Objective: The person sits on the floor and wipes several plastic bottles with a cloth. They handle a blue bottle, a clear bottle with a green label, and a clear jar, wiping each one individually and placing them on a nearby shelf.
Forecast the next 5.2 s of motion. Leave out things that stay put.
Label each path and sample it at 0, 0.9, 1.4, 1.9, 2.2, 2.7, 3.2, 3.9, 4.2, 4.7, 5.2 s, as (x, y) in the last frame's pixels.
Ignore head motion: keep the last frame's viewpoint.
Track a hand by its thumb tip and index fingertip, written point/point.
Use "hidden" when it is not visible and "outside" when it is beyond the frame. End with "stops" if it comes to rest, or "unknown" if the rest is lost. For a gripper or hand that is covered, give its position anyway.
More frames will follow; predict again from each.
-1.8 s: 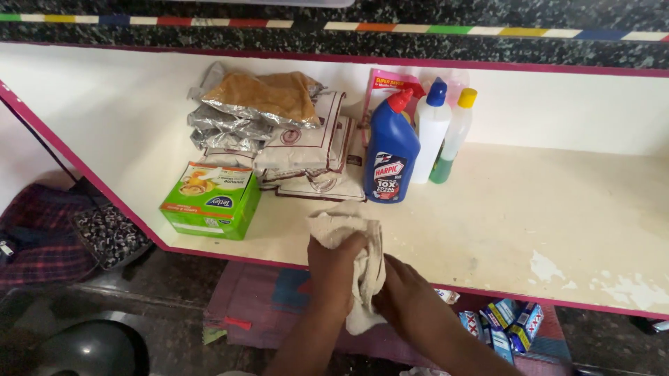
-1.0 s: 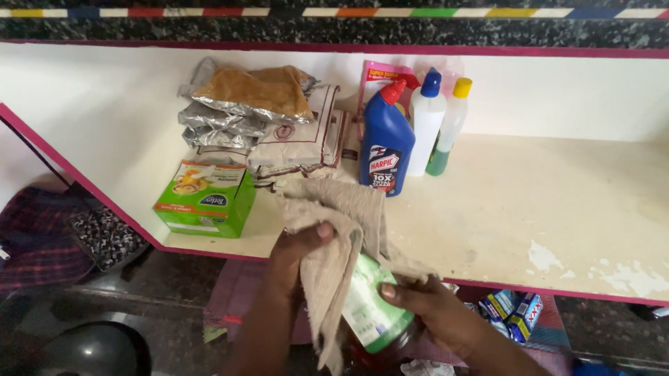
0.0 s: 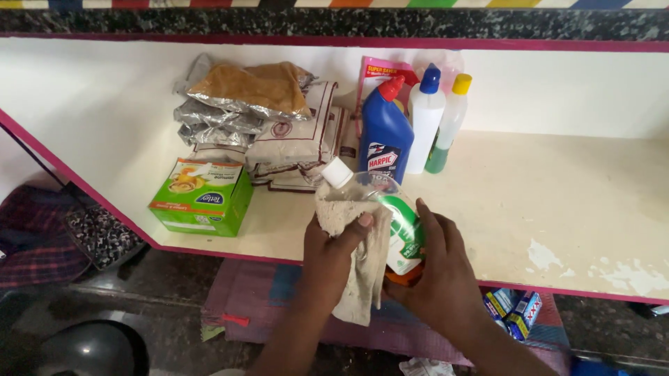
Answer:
beige cloth: (358, 251) (331, 240) (347, 246) (364, 260) (374, 257) (376, 264) (412, 300) (408, 299) (407, 300) (408, 307) (412, 293)
clear Dettol bottle with green label: (385, 225) (367, 264) (384, 259) (383, 240) (389, 231) (405, 238) (429, 224) (474, 248) (442, 254) (430, 262) (438, 257)
left hand: (367, 218)/(365, 203) (322, 203)/(336, 192) (331, 203)/(336, 191) (373, 230)/(371, 212) (364, 214)/(367, 200) (360, 213)/(364, 211) (428, 271)/(417, 237) (414, 271)/(414, 244) (437, 282)/(425, 256) (440, 293)/(428, 247) (424, 249)/(416, 233)
right hand: (383, 285)/(422, 195) (364, 326)/(372, 247) (374, 317)/(397, 226) (365, 296)/(404, 224) (390, 282)/(406, 219) (405, 264)/(412, 236) (431, 250)/(442, 220) (490, 222)/(483, 191) (432, 254)/(429, 221) (422, 249)/(411, 230) (437, 235)/(423, 221)

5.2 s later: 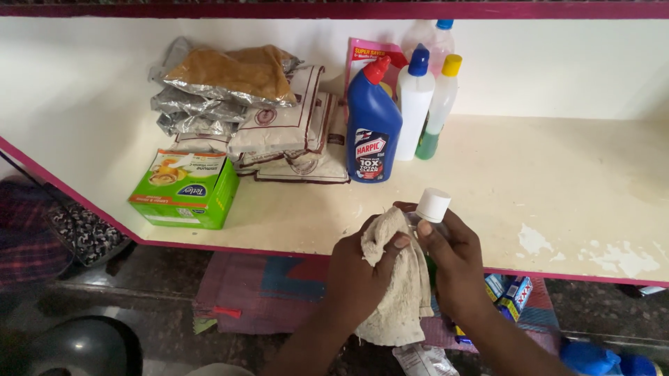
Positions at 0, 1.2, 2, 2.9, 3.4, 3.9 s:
beige cloth: (397, 284) (417, 269) (422, 279) (410, 300) (452, 253) (406, 256)
clear Dettol bottle with green label: (423, 245) (454, 211) (476, 247) (458, 272) (444, 214) hidden
left hand: (408, 238)/(401, 222) (395, 206)/(399, 223) (406, 241)/(392, 232) (374, 211)/(401, 234) (480, 252)/(432, 191) (402, 208)/(407, 185)
right hand: (422, 224)/(409, 209) (485, 188)/(501, 171) (512, 228)/(526, 212) (526, 262)/(448, 203) (451, 203)/(414, 193) (411, 254)/(412, 232)

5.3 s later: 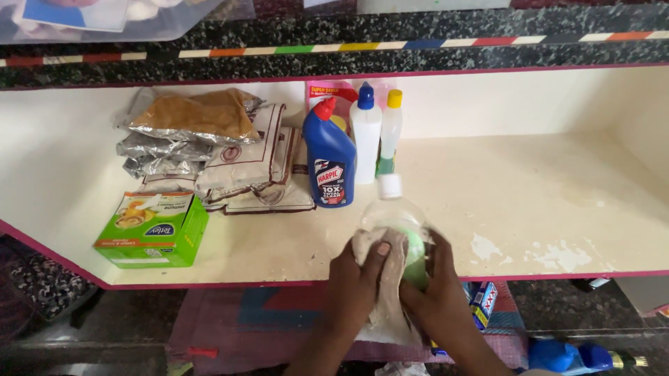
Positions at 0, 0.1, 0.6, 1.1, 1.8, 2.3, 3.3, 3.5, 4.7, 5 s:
beige cloth: (387, 287) (392, 294) (377, 281) (386, 317) (421, 281) (354, 253) (348, 278) (357, 276) (394, 303) (339, 304)
clear Dettol bottle with green label: (397, 245) (405, 247) (402, 272) (402, 269) (414, 233) (364, 309) (432, 255) (394, 270) (397, 249) (363, 274)
left hand: (386, 243)/(378, 239) (394, 250)/(381, 246) (360, 238)/(370, 233) (370, 239)/(410, 259) (436, 304)/(417, 241) (339, 243)/(348, 235) (320, 229)/(330, 234) (340, 232)/(352, 232) (386, 248)/(370, 214) (330, 246)/(363, 244)
right hand: (407, 283)/(428, 229) (405, 283)/(431, 220) (395, 273)/(402, 245) (410, 259)/(407, 237) (414, 259)/(422, 221) (341, 346)/(356, 264) (418, 275)/(469, 210) (393, 284)/(427, 219) (404, 270)/(413, 220) (365, 299)/(384, 244)

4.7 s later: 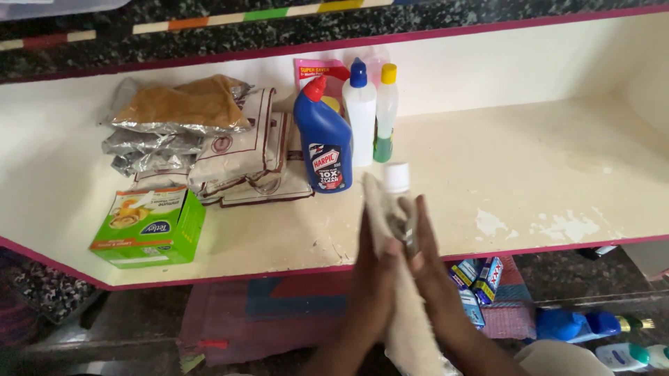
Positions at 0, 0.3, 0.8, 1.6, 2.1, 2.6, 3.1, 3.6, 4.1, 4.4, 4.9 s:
beige cloth: (402, 287) (345, 288) (410, 326) (391, 312) (402, 253) (360, 251) (329, 255) (312, 255) (323, 276) (347, 271) (351, 286)
clear Dettol bottle with green label: (403, 230) (368, 258) (423, 226) (425, 236) (415, 217) (381, 273) (358, 264) (352, 255) (363, 272) (368, 263) (371, 263)
left hand: (392, 230)/(373, 193) (332, 229)/(367, 225) (379, 246)/(413, 241) (368, 254)/(388, 269) (429, 274)/(390, 229) (383, 232)/(347, 186) (328, 210)/(313, 184) (310, 210)/(303, 187) (321, 224)/(362, 222) (352, 284)/(351, 228) (350, 251)/(362, 251)
right hand: (412, 253)/(420, 198) (371, 284)/(390, 225) (416, 254)/(445, 187) (407, 258)/(446, 203) (445, 219)/(422, 184) (376, 275)/(375, 229) (349, 299)/(364, 229) (370, 281)/(368, 247) (396, 253)/(366, 266) (401, 253)/(368, 255) (402, 249)/(373, 256)

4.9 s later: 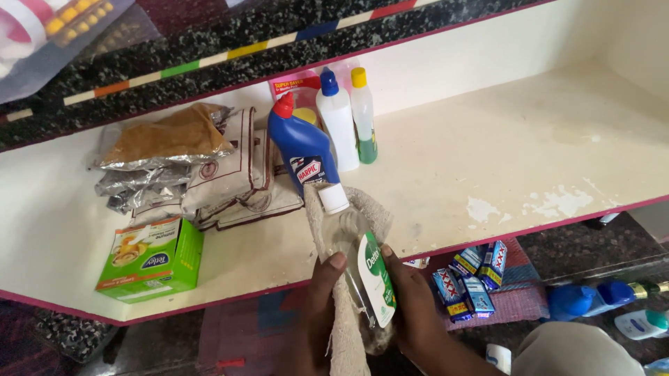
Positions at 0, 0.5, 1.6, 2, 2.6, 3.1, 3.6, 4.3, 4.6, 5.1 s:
beige cloth: (343, 298) (354, 296) (380, 327) (355, 319) (362, 318) (410, 307) (329, 277) (336, 285) (333, 285) (366, 272)
clear Dettol bottle with green label: (361, 272) (359, 254) (380, 241) (405, 251) (411, 242) (422, 212) (376, 147) (362, 150) stops
left hand: (334, 264)/(351, 260) (355, 252)/(334, 211) (351, 250)/(382, 233) (350, 249)/(378, 231) (369, 262)/(385, 242) (365, 256)/(364, 241) (270, 240)/(280, 229) (283, 242)/(295, 239) (297, 247)/(309, 239) (337, 237)/(343, 228)
right hand: (389, 253)/(363, 263) (366, 279)/(384, 230) (391, 269)/(398, 208) (438, 261)/(398, 215) (416, 273)/(436, 209) (402, 236)/(454, 196) (356, 165)/(398, 128) (422, 205)/(439, 176) (573, 279)/(594, 275) (623, 311)/(631, 280)

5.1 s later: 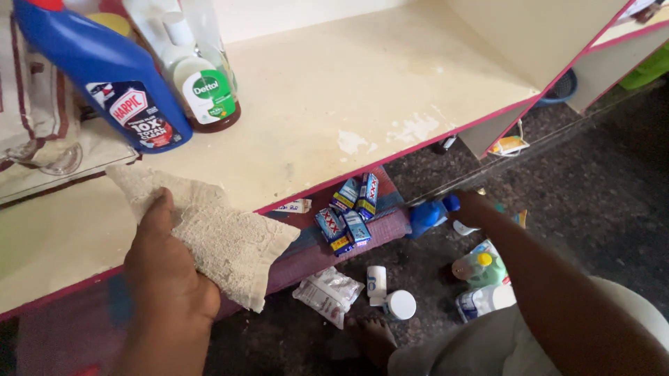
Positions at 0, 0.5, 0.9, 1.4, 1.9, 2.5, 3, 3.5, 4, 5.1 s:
beige cloth: (214, 232) (200, 210) (47, 209) (62, 217) (189, 148) (123, 164) (58, 211) (167, 189) (145, 203) (176, 167)
light blue plastic bottle: (429, 216) (422, 223) (420, 180) (71, 216) (108, 186) (136, 163) (104, 205) (103, 133) (72, 133) (121, 74)
left hand: (160, 194)/(174, 183) (140, 190)/(178, 163) outside/(5, 152) outside/(50, 156) (227, 165)/(158, 98) (95, 122)/(82, 108) (16, 185)/(40, 132) (149, 140)/(130, 113) (163, 165)/(127, 107) (120, 182)/(153, 111)
right hand: (448, 217)/(452, 192) (437, 210)/(439, 207) (448, 155)/(460, 142) (222, 146)/(226, 118) (209, 115)/(208, 120) (222, 229)/(211, 175) (211, 253)/(183, 233) (196, 192)/(210, 180) (181, 220)/(172, 189) (190, 116)/(212, 111)

